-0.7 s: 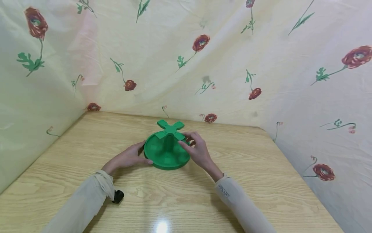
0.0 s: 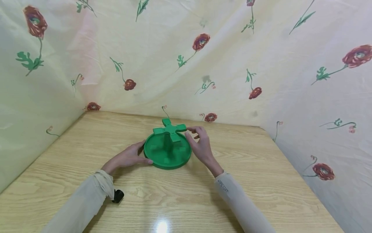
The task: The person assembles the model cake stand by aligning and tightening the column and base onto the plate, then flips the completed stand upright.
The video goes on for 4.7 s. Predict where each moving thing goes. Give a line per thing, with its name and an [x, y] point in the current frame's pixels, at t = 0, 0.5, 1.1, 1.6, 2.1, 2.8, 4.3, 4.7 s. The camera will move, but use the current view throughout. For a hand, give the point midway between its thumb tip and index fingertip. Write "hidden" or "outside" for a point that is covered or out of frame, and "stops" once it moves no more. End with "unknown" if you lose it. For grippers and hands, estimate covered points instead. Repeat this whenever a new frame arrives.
right hand: [192, 131] [189, 127] [190, 129] [190, 133] [189, 136] [186, 140] [191, 128] [191, 130]

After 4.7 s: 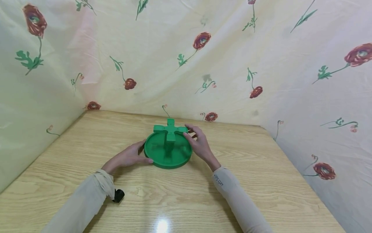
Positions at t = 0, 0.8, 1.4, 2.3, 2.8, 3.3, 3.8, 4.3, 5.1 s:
right hand: [191, 129] [190, 134] [189, 136] [185, 141] [192, 133] [191, 128] [191, 130] [191, 133] [189, 136]

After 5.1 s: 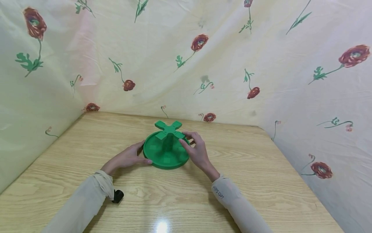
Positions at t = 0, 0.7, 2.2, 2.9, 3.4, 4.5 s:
green cross-shaped base: [170, 129] [170, 129] [169, 129] [172, 119] [175, 112] hidden
green round plate with column: [167, 151] hidden [167, 150] [170, 143] [174, 133] [177, 136]
right hand: [187, 137] [188, 136] [192, 151] [195, 144] [201, 133] [205, 130]

